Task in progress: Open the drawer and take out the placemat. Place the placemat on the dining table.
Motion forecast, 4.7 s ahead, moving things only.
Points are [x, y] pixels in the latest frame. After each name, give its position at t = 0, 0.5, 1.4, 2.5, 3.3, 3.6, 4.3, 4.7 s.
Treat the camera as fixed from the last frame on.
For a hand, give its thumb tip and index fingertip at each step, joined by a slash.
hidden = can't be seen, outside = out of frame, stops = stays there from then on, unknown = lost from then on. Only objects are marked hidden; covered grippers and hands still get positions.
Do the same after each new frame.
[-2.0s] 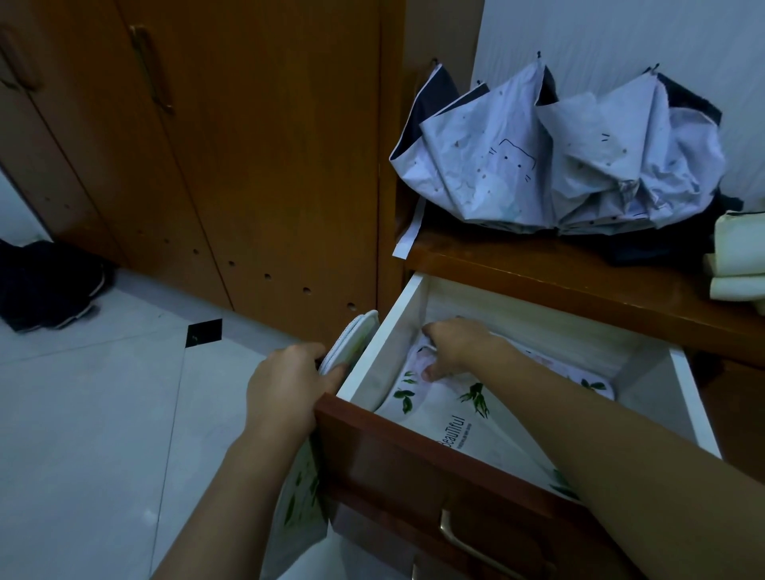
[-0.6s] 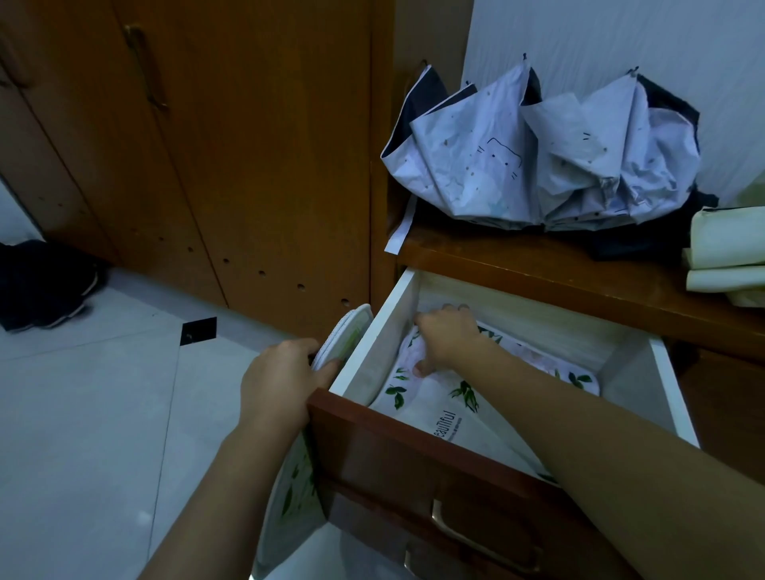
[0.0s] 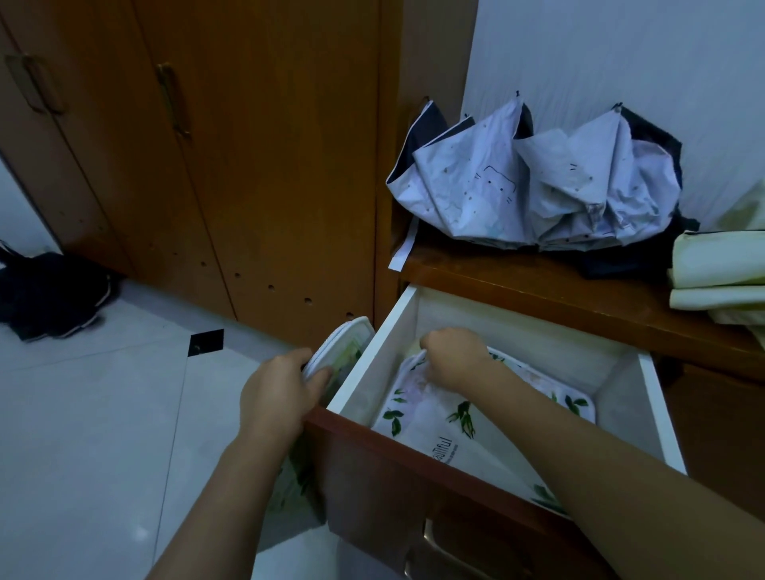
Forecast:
white floral placemat printed 'Beautiful': [484, 433] [489, 420] [360, 308] [95, 367] [261, 378] [276, 376] [230, 424] hidden
stack of floral placemats: [308, 448] [307, 400] [214, 344] [34, 361] [228, 364] [252, 361] [172, 402] hidden
left hand: [326, 361]/[318, 368] [320, 326]/[317, 336] [201, 241]/[207, 255] [26, 290]/outside [234, 325]/[213, 326] [252, 339]/[234, 332] [182, 398]/[153, 424] unknown
right hand: [435, 360]/[433, 355] [431, 314]/[431, 312] [269, 205]/[269, 198] [20, 249]/outside [298, 393]/[319, 414] [298, 392]/[321, 412] [287, 384]/[293, 374] unknown

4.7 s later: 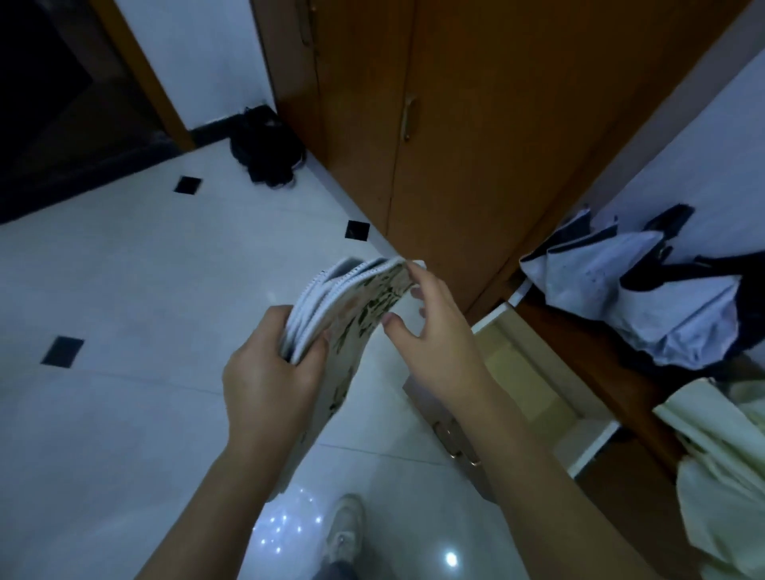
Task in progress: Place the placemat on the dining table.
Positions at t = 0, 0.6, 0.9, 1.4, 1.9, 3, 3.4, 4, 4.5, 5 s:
right hand: [387, 310]/[401, 261] outside unknown

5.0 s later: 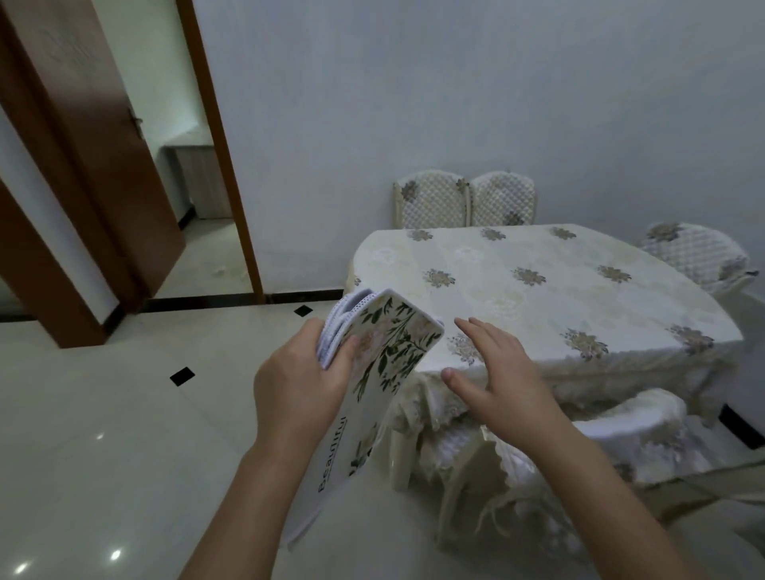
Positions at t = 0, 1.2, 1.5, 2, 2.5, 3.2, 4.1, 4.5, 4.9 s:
white floral placemat printed 'Beautiful': [362, 401] [291, 257] [293, 233] [322, 193] [374, 192] [432, 189] [430, 240] [432, 252] [432, 257]
stack of floral placemats: [332, 335] [267, 205] [273, 189] [310, 155] [370, 162] [435, 172] [401, 250] [402, 263] [425, 259]
left hand: [353, 335]/[339, 347] [282, 223]/[276, 231] [289, 207]/[287, 211] [325, 173]/[320, 177] [376, 163]/[372, 163] [447, 171]/[437, 177] [432, 230]/[433, 229] [415, 241]/[416, 240] [411, 249]/[410, 246]
right hand: [444, 364]/[457, 313] [336, 246]/[345, 225] [335, 228]/[345, 211] [363, 204]/[379, 192] [406, 198]/[422, 188] [461, 205]/[484, 203] [439, 238]/[459, 241] [441, 257]/[461, 261] [445, 265]/[470, 270]

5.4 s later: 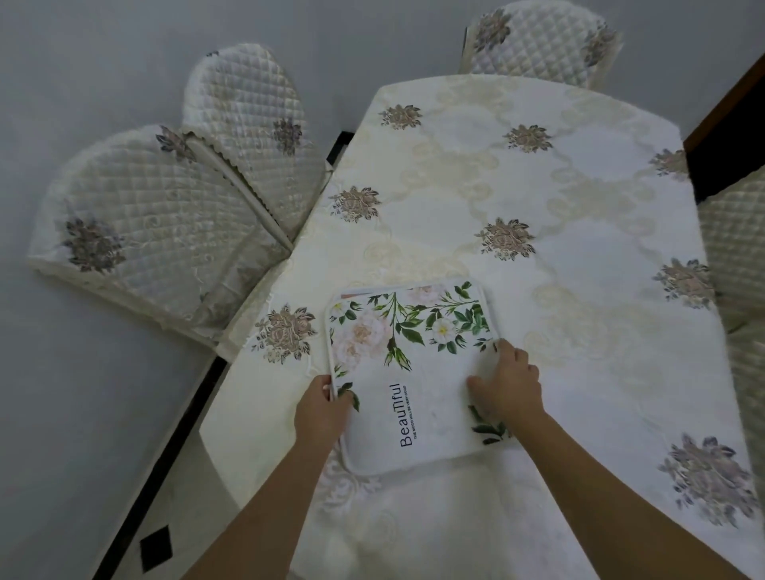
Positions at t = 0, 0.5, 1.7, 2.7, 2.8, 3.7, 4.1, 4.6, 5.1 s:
white floral placemat printed 'Beautiful': [415, 377] [423, 376] [642, 396] [646, 403] [647, 403] [545, 373] [422, 387] [349, 417] [312, 407]
stack of floral placemats: [412, 380] [420, 380] [621, 396] [645, 391] stops
left hand: [350, 391]/[343, 383] [363, 382]/[353, 379] [584, 380]/[553, 362] [560, 389]/[540, 369] [564, 392]/[543, 369] [477, 388]/[471, 381] [392, 419]/[388, 399] [280, 405]/[283, 398] [242, 456]/[253, 450]
right hand: [472, 377]/[501, 343] [480, 372]/[516, 362] [712, 427]/[738, 435] [731, 447]/[754, 449] [735, 445]/[753, 450] [612, 406]/[621, 399] [483, 423]/[498, 403] [440, 451]/[438, 449] [355, 473]/[354, 464]

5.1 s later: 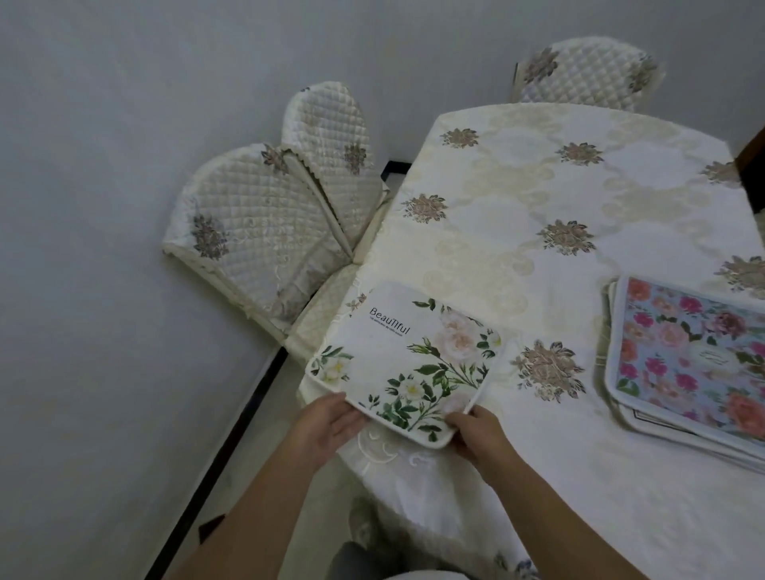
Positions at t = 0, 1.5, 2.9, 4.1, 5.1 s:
white floral placemat printed 'Beautiful': [406, 361] [409, 275] [411, 291] [409, 303] [415, 311]
left hand: [350, 396]/[355, 396] [356, 266]/[364, 256] [360, 295]/[361, 296] [395, 281]/[406, 270] [473, 306]/[499, 302]
right hand: [445, 421]/[443, 414] [445, 327]/[453, 323] [417, 338]/[412, 341] [433, 336]/[458, 337] [455, 316]/[489, 307]

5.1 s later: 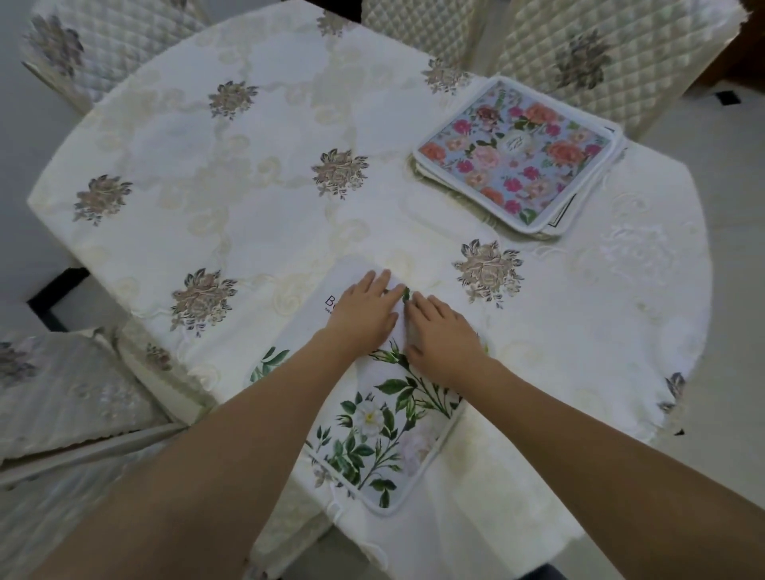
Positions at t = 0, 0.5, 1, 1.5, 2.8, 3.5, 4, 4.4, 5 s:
white floral placemat printed 'Beautiful': [371, 383] [370, 374] [378, 363] [385, 350] [386, 345] [373, 341] [327, 334] stops
left hand: [395, 308]/[400, 277] [358, 306]/[357, 271] [325, 364]/[320, 323] [292, 442]/[284, 400] [308, 468]/[305, 425] [335, 447]/[318, 416] [570, 381]/[523, 320] outside outside
right hand: [406, 337]/[409, 293] [457, 370]/[455, 327] [436, 396]/[443, 352] [387, 506]/[380, 458] [380, 538]/[357, 487] [388, 513]/[378, 463] [626, 396]/[607, 330] outside outside

